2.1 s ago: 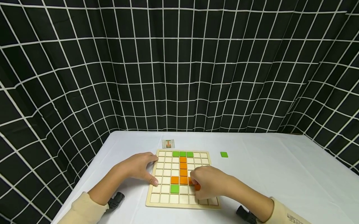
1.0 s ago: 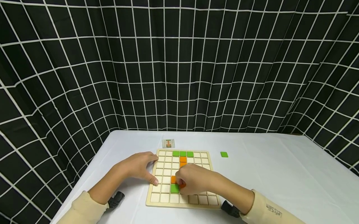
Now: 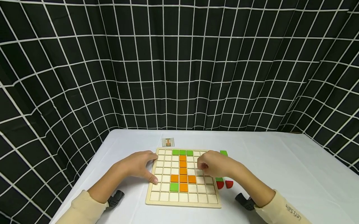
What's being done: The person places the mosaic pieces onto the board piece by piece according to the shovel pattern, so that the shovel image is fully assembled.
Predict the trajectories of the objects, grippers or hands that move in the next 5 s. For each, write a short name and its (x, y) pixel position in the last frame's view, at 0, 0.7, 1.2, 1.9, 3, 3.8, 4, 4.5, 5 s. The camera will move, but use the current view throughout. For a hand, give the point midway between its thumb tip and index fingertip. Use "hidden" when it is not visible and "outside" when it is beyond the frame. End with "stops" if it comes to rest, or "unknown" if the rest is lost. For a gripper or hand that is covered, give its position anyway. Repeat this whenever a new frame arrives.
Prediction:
green square tile: (224, 153) (223, 154) (224, 157) (221, 165) (213, 168) (199, 178) (198, 180) (194, 187) (192, 188)
right hand: (207, 172) (231, 160) (229, 160) (227, 168) (217, 169) (204, 180) (202, 183) (200, 188) (194, 190)

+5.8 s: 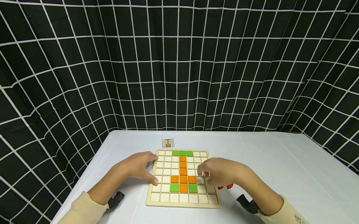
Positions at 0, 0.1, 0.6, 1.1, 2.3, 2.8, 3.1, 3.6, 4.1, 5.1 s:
green square tile: (218, 177) (218, 177) (218, 177) (218, 175) (217, 177) (217, 176) (216, 176) (197, 181) (185, 191) (184, 196)
right hand: (208, 181) (215, 180) (223, 181) (222, 179) (224, 176) (225, 172) (223, 173) (203, 178) (192, 189) (187, 202)

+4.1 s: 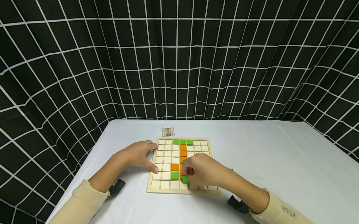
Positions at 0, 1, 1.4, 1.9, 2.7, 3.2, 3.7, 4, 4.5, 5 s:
green square tile: (185, 179) (185, 184) (186, 180) (187, 182) (183, 187) stops
red quarter-circle tile: (220, 173) (220, 173) (220, 173) (220, 173) (220, 173) (220, 173) (220, 173) (220, 169) (219, 163) (218, 162)
right hand: (193, 177) (187, 189) (187, 185) (189, 185) (191, 191) (207, 182) (224, 172) (223, 166) (227, 165) (227, 164)

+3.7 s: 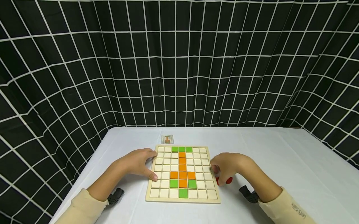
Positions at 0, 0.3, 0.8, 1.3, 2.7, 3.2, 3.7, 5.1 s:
red quarter-circle tile: (218, 180) (218, 176) (218, 170) (216, 170) (191, 184) (182, 186) (174, 188) (172, 194)
right hand: (223, 179) (222, 173) (226, 173) (225, 171) (202, 185) (193, 186) (184, 190) (178, 195)

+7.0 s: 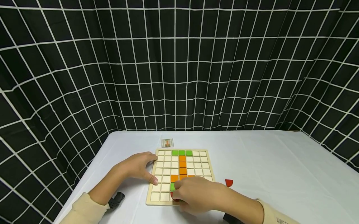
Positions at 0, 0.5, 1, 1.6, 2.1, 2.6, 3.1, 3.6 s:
red quarter-circle tile: (229, 182) hidden hidden (230, 184) (223, 190) (203, 195) (194, 199) (193, 197)
right hand: (184, 206) (210, 202) (229, 188) (234, 187) (226, 193) (207, 197) (199, 201) (196, 198)

